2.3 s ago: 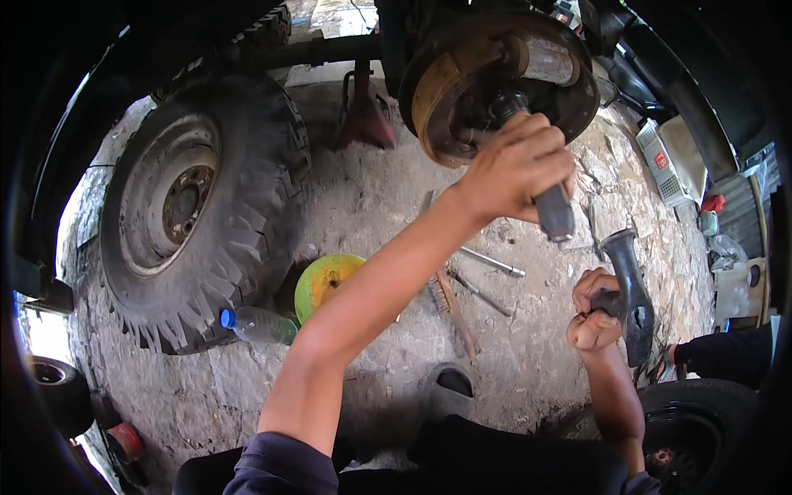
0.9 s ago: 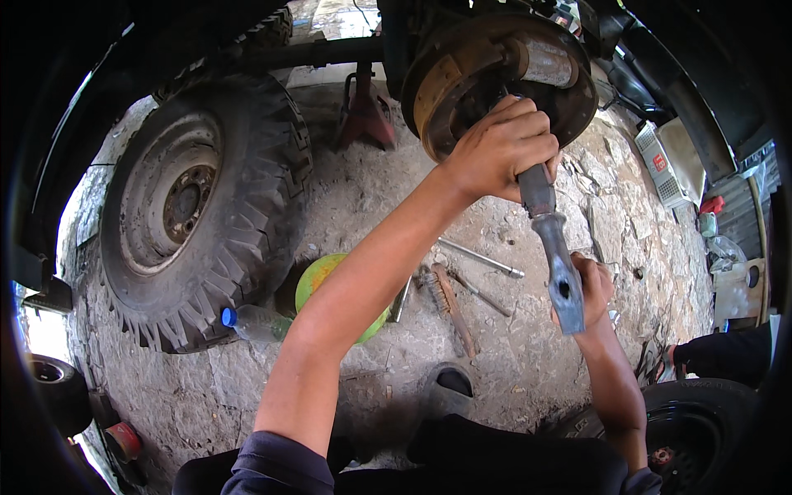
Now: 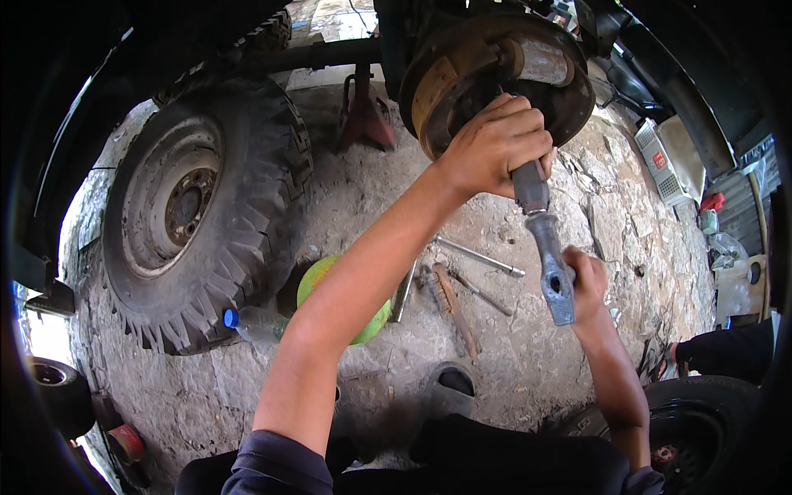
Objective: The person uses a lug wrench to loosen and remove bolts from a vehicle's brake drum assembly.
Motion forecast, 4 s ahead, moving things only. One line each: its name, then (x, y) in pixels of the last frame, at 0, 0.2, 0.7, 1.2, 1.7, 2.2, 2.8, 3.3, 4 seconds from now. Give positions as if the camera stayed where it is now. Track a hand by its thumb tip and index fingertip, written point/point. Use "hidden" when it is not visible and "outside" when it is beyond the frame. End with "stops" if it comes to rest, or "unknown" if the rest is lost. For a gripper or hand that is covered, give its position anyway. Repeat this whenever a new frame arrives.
steel hammer with dark handle: (557, 275) (565, 298) (560, 270) (568, 287) (545, 269) (559, 295) (556, 291) (542, 272) (552, 276)
left hand: (546, 157)/(532, 156) (549, 154)/(535, 155) (548, 166)/(541, 159) (537, 174)/(535, 162) (527, 178)/(529, 162) (530, 182)/(534, 167) (527, 178)/(531, 163) stops
right hand: (549, 277)/(561, 270) (553, 286)/(562, 273) (555, 278)/(564, 263) (548, 291)/(564, 276) (544, 276)/(553, 263) (542, 290)/(568, 272) (544, 295)/(583, 260) (549, 281)/(555, 265) (558, 272)/(564, 267)

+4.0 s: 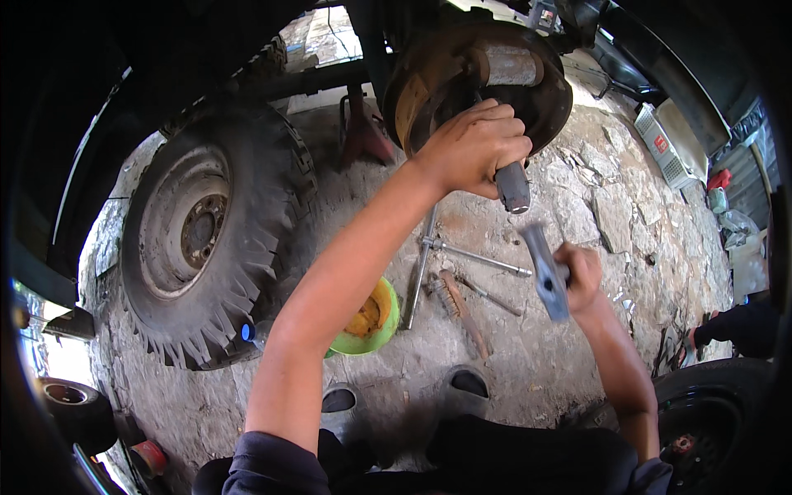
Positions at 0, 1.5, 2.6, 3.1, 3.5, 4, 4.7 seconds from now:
steel hammer with dark handle: (551, 275) (555, 283) (511, 287) (513, 290) (534, 308) stops
black-handled screwdriver: (505, 167) (515, 168) (476, 315) (481, 324) (481, 352) stops
chrome socket wrench shaft: (476, 257) (476, 257) (476, 257) (476, 257) (485, 257) (498, 259) (539, 312)
steel sliding wrench handle bar: (421, 264) (421, 264) (421, 264) (421, 264) (429, 264) (425, 255) (473, 307)
left hand: (511, 178)/(511, 163) (510, 180)/(508, 167) (459, 320)/(469, 310) (460, 327)/(465, 318) (435, 259)/(424, 254) (438, 233)/(437, 243) (489, 262)/(501, 292)
right hand: (551, 270)/(557, 264) (542, 269)/(548, 260) (506, 301)/(515, 295) (499, 304)/(505, 292) (472, 264)/(475, 251) (480, 264)/(487, 253) (517, 328)/(521, 310)

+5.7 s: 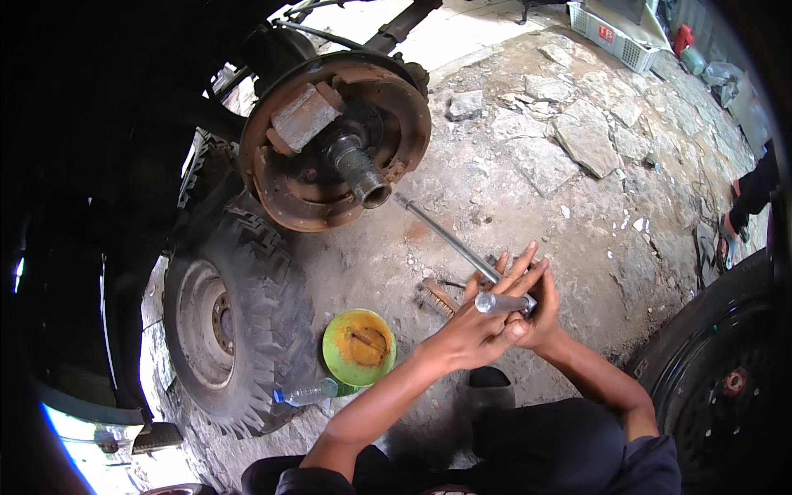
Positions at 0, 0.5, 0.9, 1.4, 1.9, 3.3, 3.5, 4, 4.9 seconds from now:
steel hammer with dark handle: (489, 302) (489, 302) (489, 302) (489, 302) (489, 302) (489, 302) (489, 302) (489, 302) (510, 293)
chrome socket wrench shaft: (458, 246) (490, 226) (469, 219) (441, 217) (449, 216) (430, 209) (424, 208) (430, 199) (438, 207)
steel sliding wrench handle bar: (507, 303) (619, 212) (484, 347) (486, 327) (545, 271) (522, 265) stops
left hand: (522, 327)/(529, 266) (444, 238)/(474, 228) (451, 208)/(481, 200) (413, 194)/(453, 195) (442, 212)/(471, 223) (421, 202)/(450, 210) (419, 197)/(453, 204) (453, 211)/(458, 198) (463, 201)/(439, 207)
right hand: (501, 313)/(517, 258) (580, 249)/(577, 248) (504, 299)/(513, 261) (485, 304)/(481, 266) (540, 250)/(558, 255) (472, 294)/(476, 264) (469, 291)/(473, 259) (476, 260)/(476, 250) (509, 299)/(518, 300)

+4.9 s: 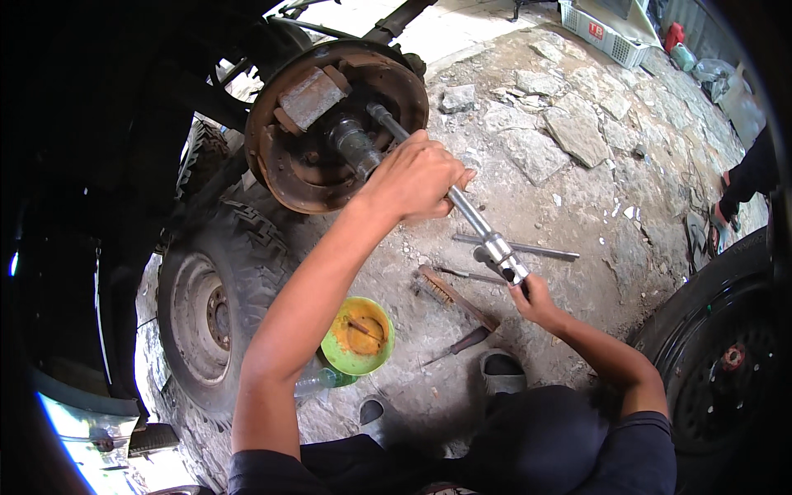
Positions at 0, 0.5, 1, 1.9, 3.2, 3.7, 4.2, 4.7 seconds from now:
steel hammer with dark handle: (510, 277) (567, 342) (558, 333) (550, 313) (518, 296) stops
steel sliding wrench handle bar: (517, 247) (517, 247) (517, 247) (517, 247) (528, 230) (548, 242) (558, 237) (549, 236)
right hand: (509, 282)/(517, 284) (534, 319)/(536, 305) (547, 301)/(543, 297) (543, 302)/(541, 292) (523, 234)/(527, 234) (548, 249)/(557, 248) (558, 238)/(568, 236) (554, 238)/(559, 238)

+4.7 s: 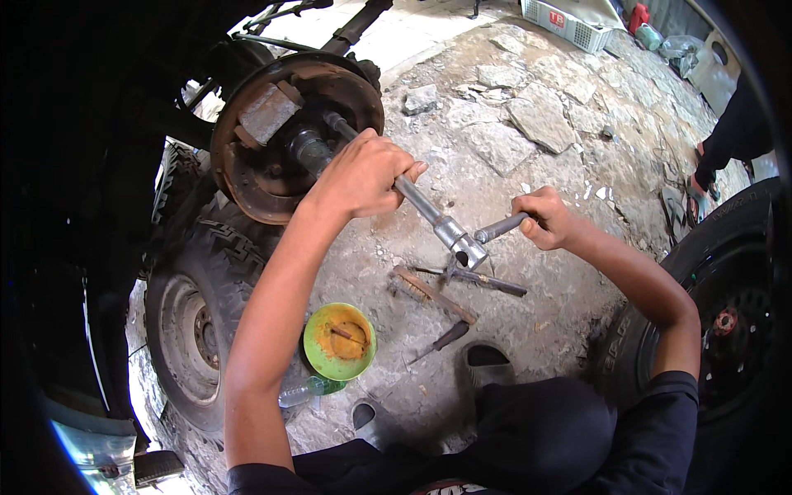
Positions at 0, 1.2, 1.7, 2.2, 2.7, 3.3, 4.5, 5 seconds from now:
chrome socket wrench shaft: (403, 184) (406, 191) (396, 183) (397, 184) (408, 177) (405, 182) (394, 179) (332, 125)
steel sliding wrench handle bar: (512, 223) (494, 242) (491, 241) (501, 238) (511, 227) (505, 231) (349, 299) (339, 260)
left hand: (416, 171)/(387, 181) (402, 188)/(411, 149) (393, 169)/(420, 188) (393, 175)/(424, 203) (439, 188)/(445, 225) (469, 283)/(448, 293) (525, 253)/(522, 232) (447, 258)/(443, 217)
right hand: (516, 224)/(524, 224) (487, 215)/(505, 229) (499, 201)/(508, 209) (553, 163)/(542, 176) (552, 144)/(561, 155) (554, 144)/(559, 153) (299, 319)/(281, 309) (292, 274)/(276, 186)

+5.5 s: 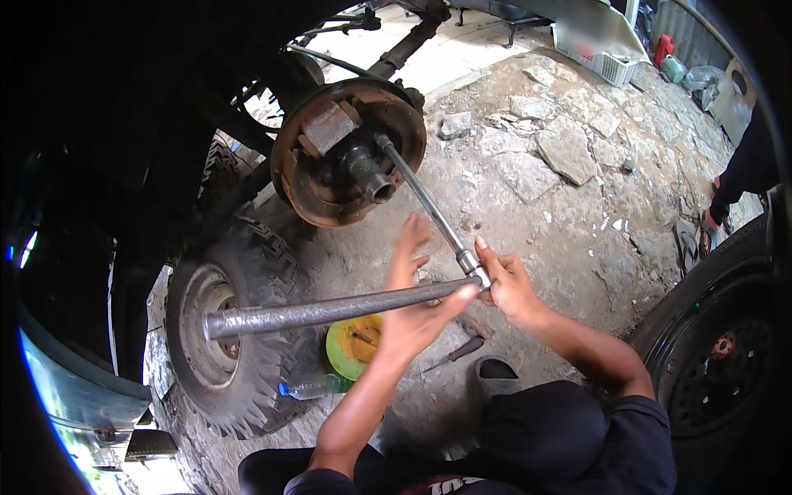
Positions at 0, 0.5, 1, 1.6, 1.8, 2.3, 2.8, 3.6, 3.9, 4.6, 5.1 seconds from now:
steel sliding wrench handle bar: (365, 303) (417, 321) (417, 319) (460, 282) (455, 286) (468, 280) (463, 289) (472, 249) (478, 260) (456, 271) (493, 275)
left hand: (466, 283)/(419, 226) (345, 246)/(404, 236) (427, 191)/(445, 199) (420, 186)/(442, 187) (413, 183)/(435, 191) (450, 274)/(406, 293) (396, 307)/(388, 331) (481, 261)/(490, 262) (457, 249)/(477, 243) (448, 240)/(471, 278) (414, 308)/(446, 305)
right hand: (482, 242)/(482, 281) (489, 243)/(484, 254) (486, 251)/(482, 261) (504, 242)/(504, 254) (497, 247)/(500, 255) (518, 232)/(516, 243) (578, 194)/(566, 218) (414, 242)/(457, 256) (485, 308)/(475, 192) (476, 283)/(481, 271) (524, 246)/(536, 234)

